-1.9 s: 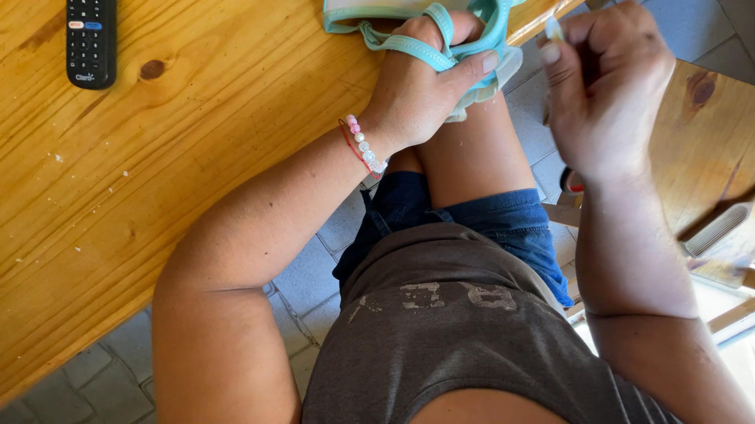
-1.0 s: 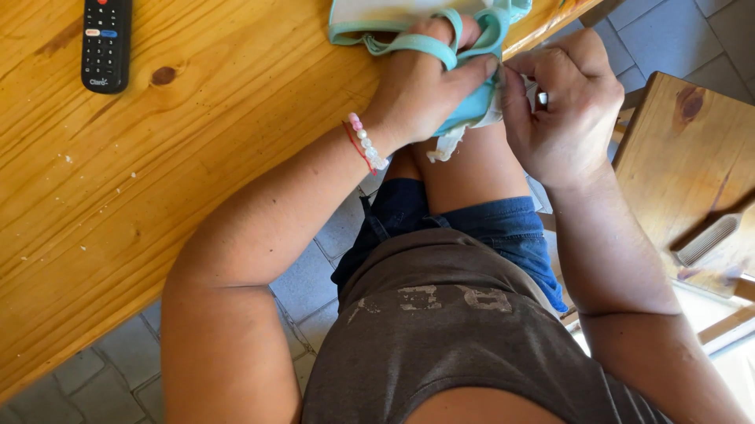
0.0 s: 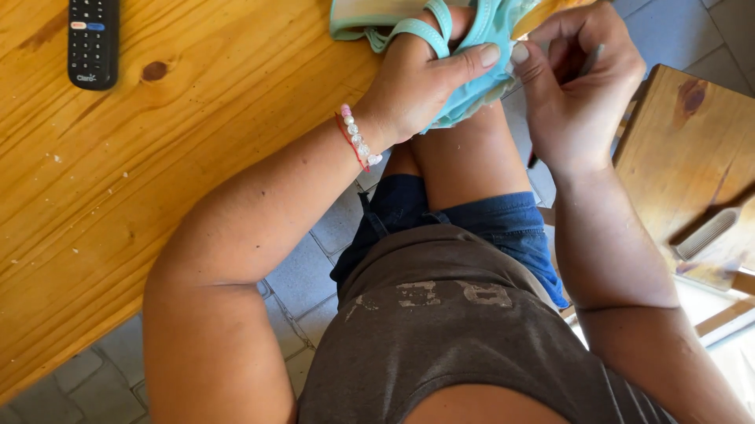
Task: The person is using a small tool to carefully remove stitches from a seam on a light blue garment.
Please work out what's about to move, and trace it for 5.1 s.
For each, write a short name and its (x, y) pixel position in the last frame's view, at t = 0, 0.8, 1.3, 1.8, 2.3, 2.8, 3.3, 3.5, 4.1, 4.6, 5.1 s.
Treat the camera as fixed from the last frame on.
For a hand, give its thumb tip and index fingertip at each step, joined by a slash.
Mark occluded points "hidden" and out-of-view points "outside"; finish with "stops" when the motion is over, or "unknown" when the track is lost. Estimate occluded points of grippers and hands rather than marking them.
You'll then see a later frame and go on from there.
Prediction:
scissors with red and gray handles: (573, 92) (583, 104) (586, 103) (567, 107) (583, 83) (579, 83) (564, 88) (563, 84) (587, 108) (584, 109) (592, 105)
left hand: (499, 52)/(511, 30) (489, 48)/(488, 48) (492, 52)/(489, 52) (490, 51)/(491, 44) (503, 51)/(495, 43) (505, 51)/(518, 31) (500, 54)/(508, 40) (493, 50)/(502, 36) (491, 50)/(499, 31) (494, 57)/(504, 43) (495, 58)/(495, 51)
right hand: (517, 41)/(542, 41) (531, 76)/(538, 71) (527, 68)/(531, 62) (553, 49)/(553, 47) (531, 44)/(538, 59) (536, 41)/(544, 59) (520, 46)/(550, 29) (572, 79)/outside (532, 80)/(544, 71) (526, 72)/(537, 70) (527, 64)/(526, 49)

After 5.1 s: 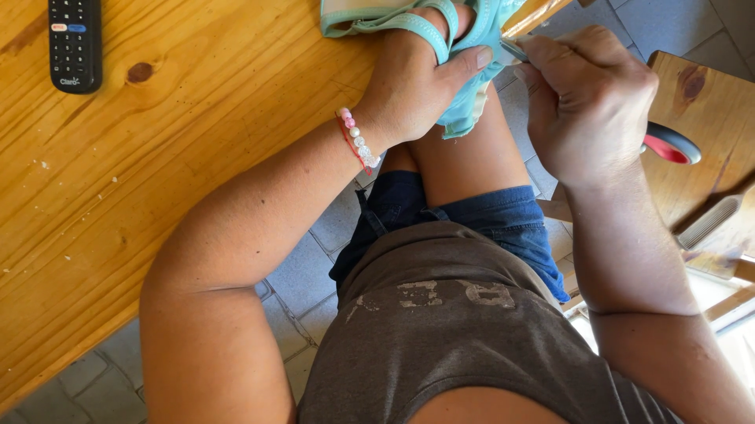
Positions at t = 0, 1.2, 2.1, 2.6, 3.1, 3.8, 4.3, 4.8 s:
scissors with red and gray handles: (592, 94) (582, 77) (556, 88) (566, 82) (587, 94) (589, 96) (589, 96) (579, 89)
left hand: (490, 48)/(491, 41) (493, 43)/(458, 54) (491, 40)/(503, 17) (481, 35)/(493, 15) (483, 41)/(498, 13) (486, 47)/(497, 26) (487, 47)/(496, 26) (494, 47)/(505, 19)
right hand: (524, 54)/(523, 38) (524, 36)/(532, 53) (526, 38)/outside (548, 63)/(555, 2) (532, 62)/(540, 58) (536, 62)/(539, 54) (540, 64)/(534, 52) (522, 39)/(530, 55)

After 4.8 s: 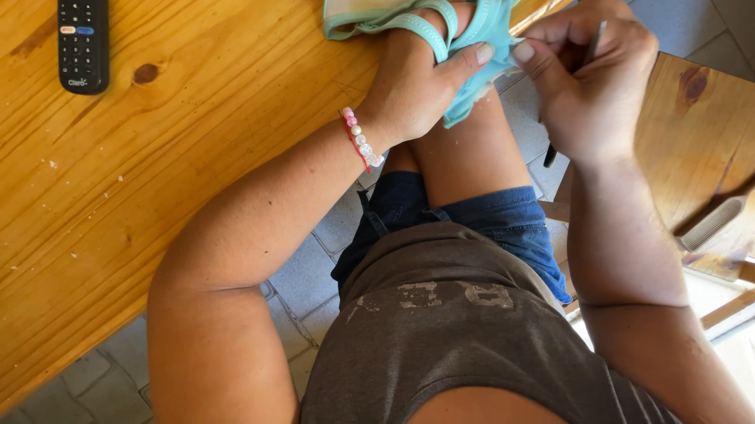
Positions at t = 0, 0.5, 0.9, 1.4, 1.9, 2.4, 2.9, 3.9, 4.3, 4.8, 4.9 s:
scissors with red and gray handles: (576, 90) (577, 75) (568, 86) (560, 72) (582, 91) (583, 90) (583, 92) (582, 92) (578, 91) (573, 82) (573, 83)
left hand: (490, 49)/(502, 22) (501, 50)/(482, 43) (500, 47)/(502, 22) (490, 38)/(503, 7) (490, 44)/(492, 35) (491, 45)/(489, 37) (492, 47)/(489, 41) (498, 54)/(497, 50) (498, 48)/(504, 17) (494, 38)/(482, 25) (497, 41)/(497, 24)
right hand: (518, 40)/(526, 56) (515, 41)/(525, 63) (511, 36)/(525, 48) (561, 49)/outside (530, 62)/(533, 59) (533, 57)/(530, 54) (532, 62)/(539, 67) (515, 47)/(536, 60) (516, 42)/(527, 54) (513, 43)/(518, 56) (513, 38)/(519, 61)

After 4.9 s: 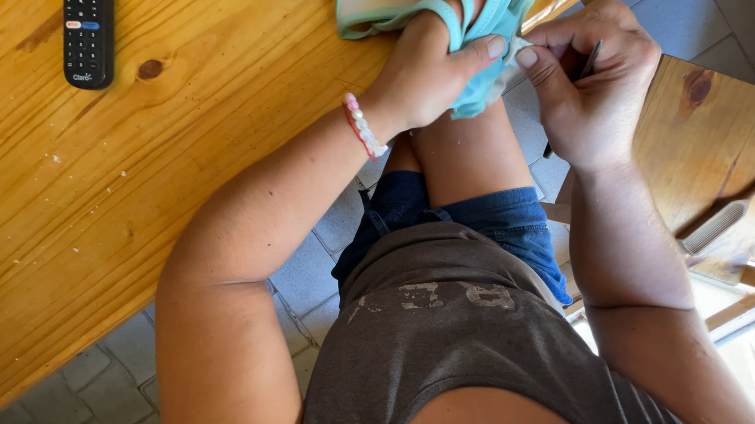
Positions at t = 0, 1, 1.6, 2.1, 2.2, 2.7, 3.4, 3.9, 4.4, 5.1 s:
scissors with red and gray handles: (579, 82) (599, 95) (596, 95) (596, 94) (598, 94) (597, 93) (581, 90) (570, 81) (571, 88) (593, 85)
left hand: (503, 40)/(504, 22) (500, 37)/(506, 31) (502, 39)/(506, 32) (503, 41)/(508, 34) (503, 40)/(508, 35) (502, 44)/(499, 43) (503, 43)/(511, 30) (526, 44)/(475, 31) (513, 39)/(520, 13) (490, 32)/(489, 18)
right hand: (519, 37)/(525, 60) (550, 63)/(560, 69) (541, 63)/(555, 66) (545, 52)/(544, 55) (547, 50)/(546, 54) (536, 54)/(559, 68) (518, 35)/(537, 52) (537, 36)/(533, 50) (524, 25)/(535, 46) (545, 61)/(542, 52)

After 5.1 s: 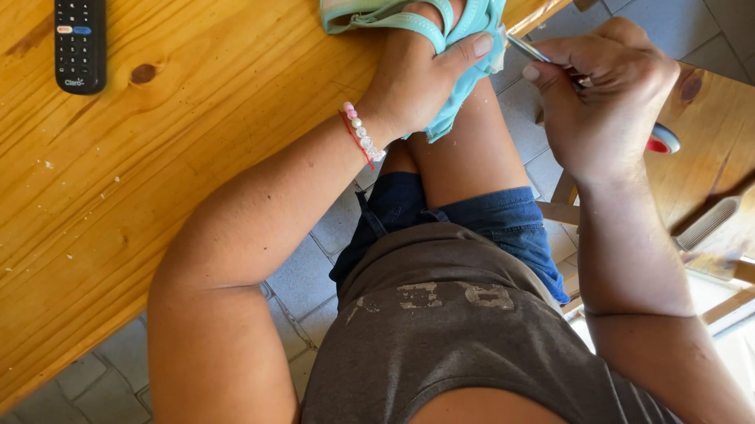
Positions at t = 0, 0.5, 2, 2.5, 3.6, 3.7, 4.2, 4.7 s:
light blue strappy garment: (475, 22) (478, 27) (484, 34) (491, 20) (478, 22) (480, 25) stops
scissors with red and gray handles: (586, 86) (580, 96) (563, 89) (562, 74) (587, 97) (585, 102) stops
left hand: (484, 35)/(483, 21) (488, 42)/(492, 24) (498, 50)/(502, 31) (512, 47)/(477, 37) (490, 40)/(486, 36) (491, 40)/(490, 30) (494, 47)/(494, 29) (494, 47)/(495, 29)
right hand: (539, 63)/(535, 54) (525, 67)/(534, 62) (511, 47)/(525, 50) (523, 50)/(527, 59) (544, 71)/(538, 48) (540, 75)/(537, 64) (531, 72)/(538, 67) (529, 67)/(534, 61)

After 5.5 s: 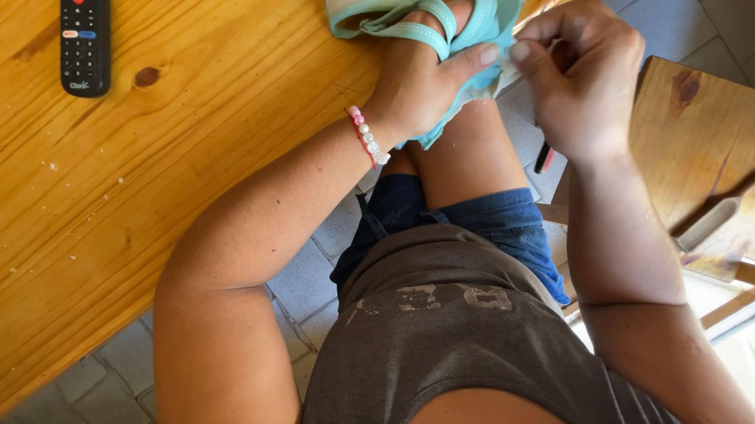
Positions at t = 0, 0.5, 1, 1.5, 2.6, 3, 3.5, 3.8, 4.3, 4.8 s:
scissors with red and gray handles: (564, 94) (562, 74) (564, 80) (556, 81) (575, 91) (575, 92) (584, 96) (584, 98) (592, 100) (567, 96)
left hand: (497, 47)/(501, 28) (512, 49)/(491, 39) (508, 49)/(504, 47) (510, 50)/(492, 47) (492, 39)/(498, 25) (490, 40)/(494, 23) (492, 38)/(491, 30) (493, 39)/(492, 33) (494, 43)/(491, 43) (498, 45)/(484, 53)
right hand: (522, 46)/(528, 50) (521, 41)/(526, 59) (528, 43)/(524, 46) (529, 39)/(528, 51) (527, 61)/(532, 64) (526, 66)/(533, 66) (534, 63)/(531, 46) (533, 66)/(524, 40) (530, 65)/(523, 45) (541, 55)/(549, 55)

